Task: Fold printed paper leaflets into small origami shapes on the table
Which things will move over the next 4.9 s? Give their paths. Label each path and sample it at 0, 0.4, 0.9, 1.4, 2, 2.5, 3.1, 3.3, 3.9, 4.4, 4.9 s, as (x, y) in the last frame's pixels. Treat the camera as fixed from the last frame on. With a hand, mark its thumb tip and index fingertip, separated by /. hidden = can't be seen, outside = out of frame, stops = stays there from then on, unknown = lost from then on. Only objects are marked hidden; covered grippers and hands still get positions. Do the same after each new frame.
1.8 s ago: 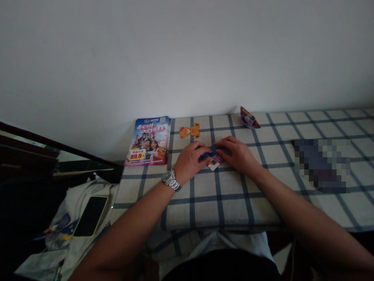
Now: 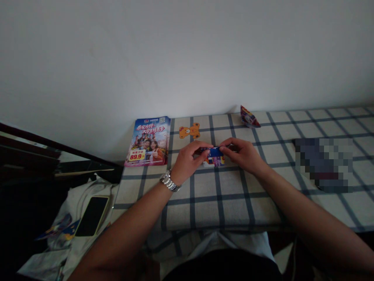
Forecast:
left hand: (209, 151)/(212, 148) (208, 151)/(212, 149) (210, 151)/(212, 147) (207, 146)/(207, 148) (207, 146)/(205, 150) (207, 146)/(205, 150) (211, 152)/(211, 153) (211, 153)/(211, 154) (212, 150)/(210, 150) (208, 147)/(204, 151) (210, 149)/(206, 153)
right hand: (220, 149)/(219, 149) (220, 149)/(218, 149) (220, 150)/(218, 152) (222, 146)/(219, 150) (222, 146)/(220, 150) (221, 147)/(218, 151) (217, 154)/(214, 155) (218, 154)/(215, 156) (220, 152)/(217, 155) stops

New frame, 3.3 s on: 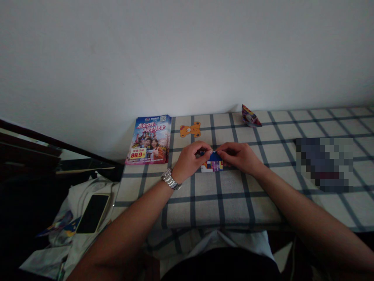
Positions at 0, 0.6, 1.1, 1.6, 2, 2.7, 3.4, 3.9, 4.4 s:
small folded colorful paper leaflet: (213, 162) (212, 158) (213, 154) (213, 156) (214, 162) (216, 157) (218, 163) (222, 157) (219, 156)
left hand: (212, 152)/(212, 153) (212, 149)/(211, 149) (209, 146)/(204, 150) (211, 148)/(206, 152) (215, 153)/(211, 157) (212, 151)/(211, 153) (216, 155)/(214, 158) (214, 152)/(212, 154) (212, 151)/(211, 153)
right hand: (218, 153)/(216, 155) (221, 151)/(218, 154) (222, 147)/(220, 152) (222, 150)/(220, 152) (218, 155)/(217, 156) (221, 149)/(220, 152) (219, 152)/(218, 153) (223, 146)/(223, 148) (222, 146)/(220, 145)

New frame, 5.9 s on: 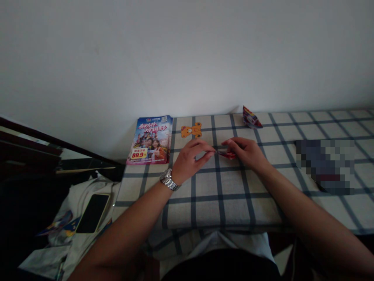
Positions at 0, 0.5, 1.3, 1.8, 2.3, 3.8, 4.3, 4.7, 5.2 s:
small folded colorful paper leaflet: (226, 155) (217, 153) (215, 159) (214, 160) (213, 163) (214, 166) (214, 158) (215, 159) (216, 160)
right hand: (226, 141)/(222, 145) (224, 150)/(220, 148) (220, 156)/(218, 156) (219, 157)/(216, 157) (218, 158)/(215, 160) (218, 156)/(216, 160) (222, 150)/(217, 152) (222, 149)/(222, 155) (222, 150)/(220, 154)

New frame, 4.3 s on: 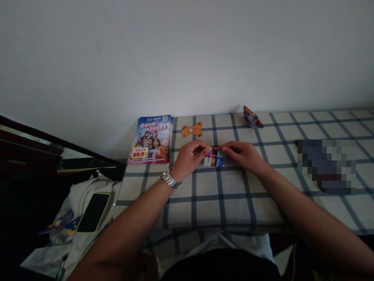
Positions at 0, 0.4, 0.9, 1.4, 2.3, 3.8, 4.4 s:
small folded colorful paper leaflet: (214, 158) (216, 158) (217, 160) (216, 160) (214, 151) stops
left hand: (212, 149)/(210, 152) (213, 149)/(209, 153) (213, 150)/(212, 152) (215, 154)/(214, 152) (214, 152)/(211, 145) (205, 156)/(213, 154) (208, 157)/(214, 155)

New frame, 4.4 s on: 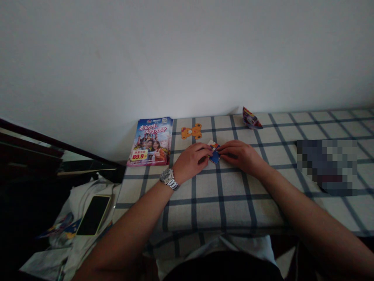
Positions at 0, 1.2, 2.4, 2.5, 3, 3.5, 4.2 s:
left hand: (207, 158)/(213, 156) (211, 158)/(214, 155) (211, 156)/(211, 154) (210, 155)/(211, 153) (209, 154)/(211, 148) (210, 153)/(212, 150) (212, 155)/(213, 151)
right hand: (221, 157)/(217, 157) (220, 160)/(216, 155) (220, 155)/(217, 153) (219, 155)/(217, 150) (218, 152)/(218, 149) (219, 151)/(217, 150) (217, 153)/(213, 145)

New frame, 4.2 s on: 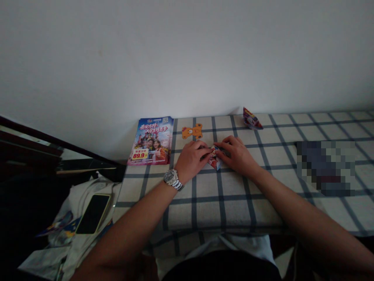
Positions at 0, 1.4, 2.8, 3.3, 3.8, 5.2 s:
left hand: (212, 155)/(213, 151) (213, 153)/(214, 150) (215, 154)/(217, 150) (212, 149)/(212, 147) (211, 147)/(210, 149) (210, 146)/(210, 148)
right hand: (217, 152)/(214, 145) (219, 154)/(220, 143) (220, 152)/(218, 154) (223, 148)/(222, 150) stops

